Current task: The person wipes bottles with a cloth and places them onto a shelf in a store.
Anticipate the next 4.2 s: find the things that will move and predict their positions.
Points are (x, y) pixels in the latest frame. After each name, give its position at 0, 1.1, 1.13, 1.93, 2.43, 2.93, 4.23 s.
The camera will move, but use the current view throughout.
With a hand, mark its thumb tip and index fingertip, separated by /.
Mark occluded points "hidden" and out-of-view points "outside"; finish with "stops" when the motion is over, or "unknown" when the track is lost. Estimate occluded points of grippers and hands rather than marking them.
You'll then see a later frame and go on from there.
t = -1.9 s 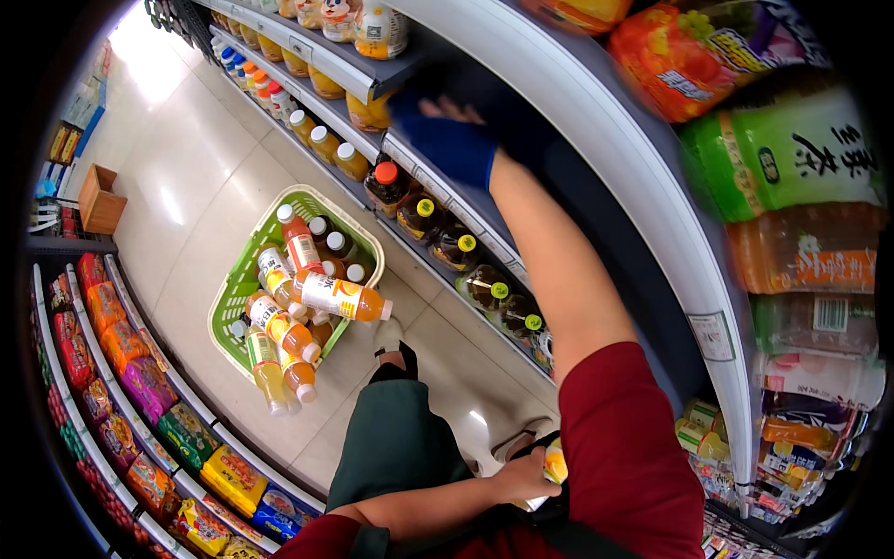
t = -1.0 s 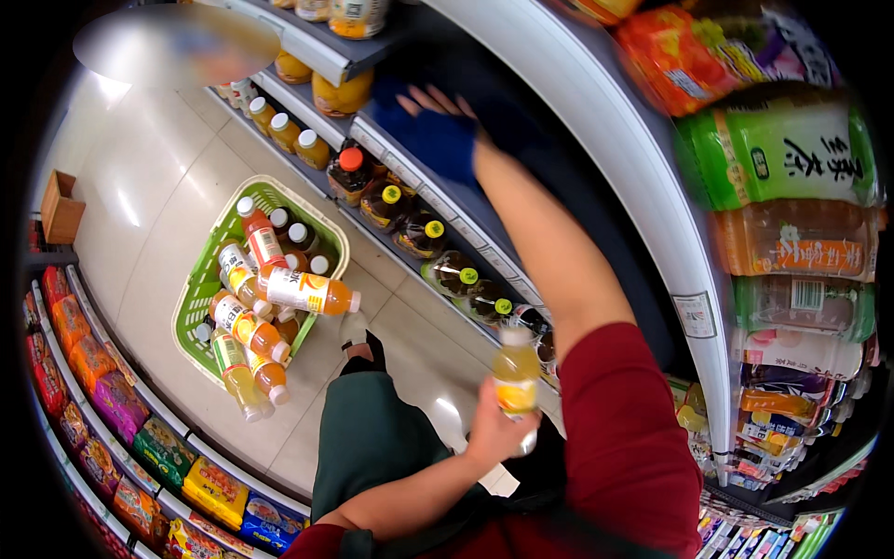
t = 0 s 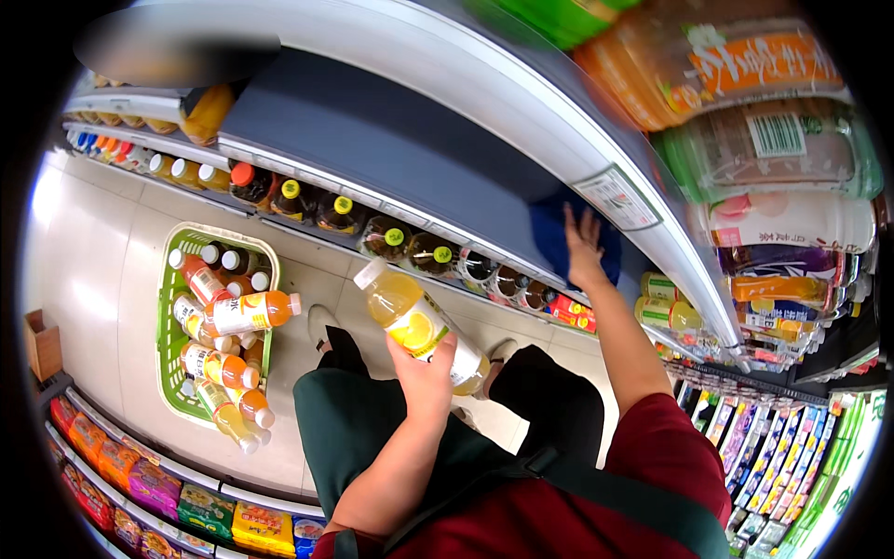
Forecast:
blue cloth: (570, 238) (398, 158) (419, 166) (606, 276) (526, 404) (519, 376) (507, 371)
yellow drink bottle with lemon label: (423, 328) (413, 331) (413, 333) (472, 359) (398, 170) (371, 117) (419, 111)
left hand: (451, 335)/(411, 315) (438, 319)/(402, 304) (437, 319)/(401, 304) (466, 350)/(437, 322) (415, 179)/(358, 132) (378, 99)/(347, 59) (463, 390)/(483, 368)
right hand: (572, 247)/(564, 208) (411, 205)/(398, 163) (431, 215)/(419, 173) (613, 290)/(605, 270) (555, 375)/(540, 361) (540, 354)/(525, 349) (564, 383)/(543, 346)

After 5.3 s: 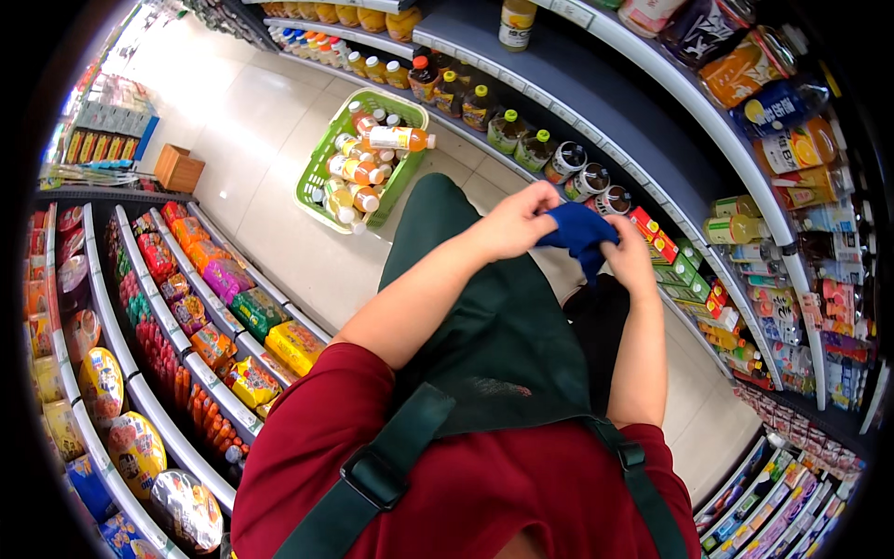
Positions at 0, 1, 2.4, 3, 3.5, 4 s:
blue cloth: (578, 235) (566, 254) (581, 239) (607, 246) stops
pale yellow drink bottle with green-trimmed label: (338, 203) (340, 200) (707, 174) hidden hidden hidden
left hand: (557, 223)/(556, 212) (333, 201)/(342, 206) (723, 148)/(722, 137) (747, 169)/(746, 158) (752, 180)/(753, 168) (748, 188)/(752, 175)
right hand: (606, 239)/(607, 218) (545, 246)/(540, 246) (597, 223)/(575, 212) (618, 225)/(607, 219) (615, 226)/(597, 218) (618, 229)/(598, 216)

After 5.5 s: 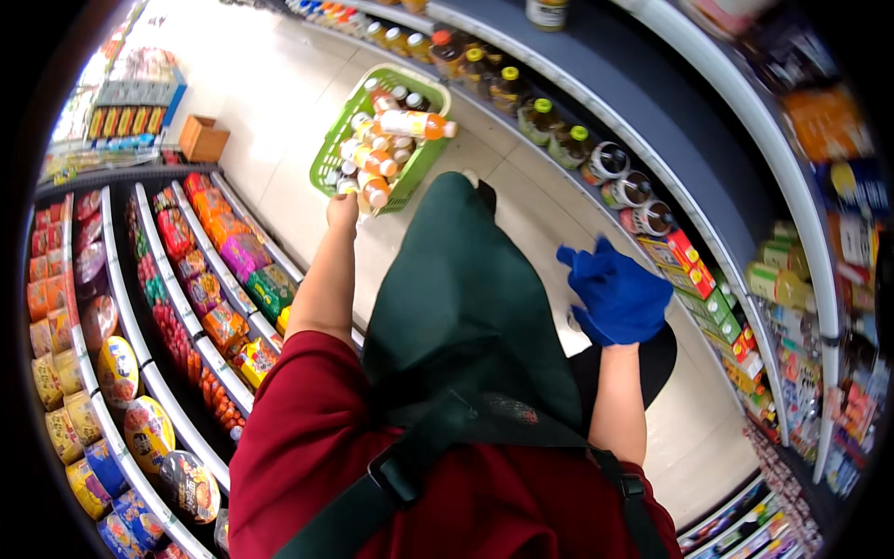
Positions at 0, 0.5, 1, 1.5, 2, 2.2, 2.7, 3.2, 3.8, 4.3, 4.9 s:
blue cloth: (616, 292) (566, 269) (541, 247) (660, 285) (647, 265) (617, 265) (635, 266) (634, 263) (605, 251) (593, 245) (620, 256)
yellow drink bottle with lemon label: (548, 11) (548, 11) (548, 11) (548, 11) (548, 11) (548, 11) (548, 11) (548, 11) (534, 10) (669, 102) (760, 225)
pale drink bottle with white and yellow label: (348, 186) (352, 204) (501, 232) (655, 272) (780, 284) (777, 261) stops
left hand: (356, 189)/(349, 196) (365, 212)/(371, 221) (467, 299)/(461, 240) (651, 302)/(660, 254) (762, 276)/(783, 257) (773, 253)/(783, 232) (784, 266)/(780, 232) (745, 226)/(743, 194) outside (677, 85)/(671, 64) (775, 235)/(776, 199)
right hand: (592, 274)/(594, 265) (540, 263)/(540, 243) (516, 222)/(509, 206) (688, 262)/(678, 247) (655, 245)/(648, 244) (635, 241)/(627, 241) (639, 243)/(635, 249) (637, 239)/(632, 243) (604, 235)/(590, 233) (594, 229)/(573, 225) (622, 240)/(602, 231)

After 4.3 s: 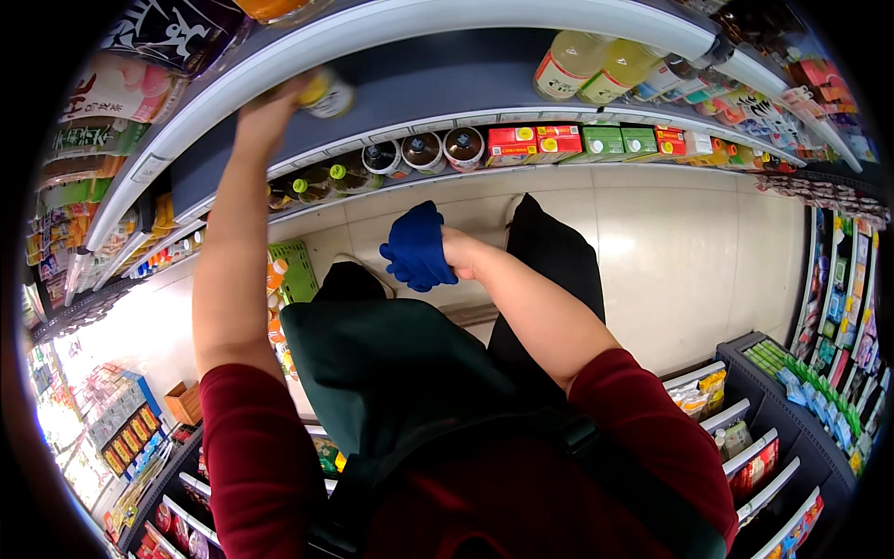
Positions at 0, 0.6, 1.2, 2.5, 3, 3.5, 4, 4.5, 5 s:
blue cloth: (418, 247) (432, 241) (426, 242) (385, 250) (353, 269) (371, 257) (379, 254) (389, 242) (398, 241)
yellow drink bottle with lemon label: (320, 92) (504, 56) (524, 59) stops
orange drink bottle with white cap: (269, 333) (269, 333) (269, 333) (269, 333) (276, 330) (263, 354) (332, 139) (462, 56) (458, 41)
left hand: (308, 73)/(297, 59) (531, 41)/(500, 8) (563, 64)/(530, 29) (266, 285)/(260, 284) (296, 311)/(299, 318) (254, 366)/(257, 378) (296, 184)/(282, 157) (451, 30)/(436, 8) (464, 21)/outside
right hand: (399, 241)/(391, 250) (410, 236)/(398, 242) (404, 236)/(400, 244) (372, 223)/(357, 234) (341, 248)/(334, 248) (363, 251)/(351, 253) (355, 247)/(352, 262) (368, 235)/(360, 253) (367, 235)/(367, 259)

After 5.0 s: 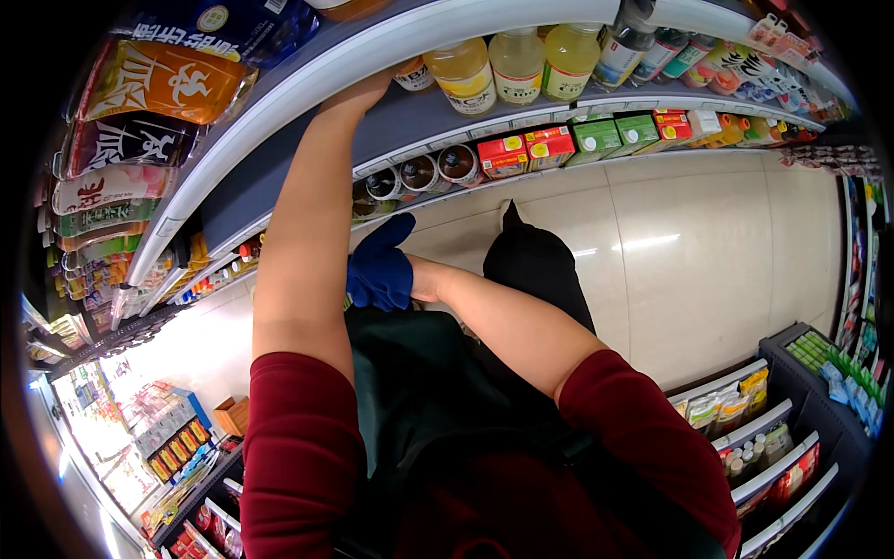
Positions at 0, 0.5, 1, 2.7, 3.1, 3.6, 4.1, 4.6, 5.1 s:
blue cloth: (380, 267) (383, 259) (373, 283) (399, 243) (407, 239) (412, 242) (396, 261) (378, 274) (385, 272)
orange drink bottle with white cap: (409, 71) (400, 55) stops
orange drink bottle with white cap: hidden hidden (338, 367) (391, 97) (402, 84) (403, 73) stops
orange drink bottle with white cap: (300, 305) (300, 305) (300, 305) (300, 305) (300, 305) (300, 305) (300, 305) (292, 311) (304, 286)
left hand: (411, 51)/(393, 27) (258, 241)/(257, 234) (362, 375)/(355, 389) (404, 107)/(364, 65) (433, 95)/(379, 67) (420, 104)/(374, 81) (324, 316)/(295, 315) (305, 304)/(290, 296) (257, 311)/(261, 290)
right hand: (350, 265)/(355, 285) (366, 257)/(351, 251) (360, 267)/(356, 263) (392, 202)/(365, 222) (388, 216)/(375, 233) (398, 204)/(372, 219) (385, 229)/(369, 251) (366, 244)/(356, 263) (361, 247)/(355, 266)

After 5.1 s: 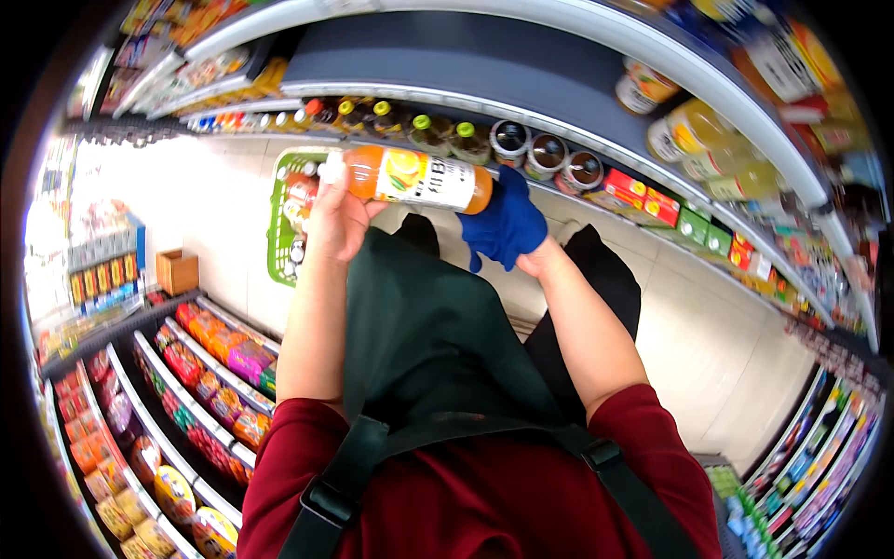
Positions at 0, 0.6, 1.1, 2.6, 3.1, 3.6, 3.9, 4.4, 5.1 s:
blue cloth: (504, 221) (555, 213) (567, 199) (489, 225) (500, 248) (624, 251) (576, 238) (595, 239) (588, 238)
orange drink bottle with white cap: (412, 179) (630, 130) (657, 111) (654, 104) stops
yellow drink bottle with lemon label: hidden hidden hidden (293, 231) (437, 204) (571, 179) (658, 147) (663, 132) (657, 111)
left hand: (341, 169)/(354, 150) (621, 141)/(617, 91) (667, 105)/(661, 70) (285, 250)/(274, 255) (374, 214)/(375, 175) (615, 195)/(599, 139) (709, 185)/(706, 132) (710, 156)/(701, 118) (705, 132)/(684, 99)
right hand: (504, 183)/(470, 194) (558, 184)/(553, 178) (561, 183)/(546, 166) (490, 196)/(469, 198) (516, 191)/(477, 183) (635, 224)/(618, 187) (572, 218)/(562, 215) (580, 220)/(570, 216) (569, 221)/(557, 212)

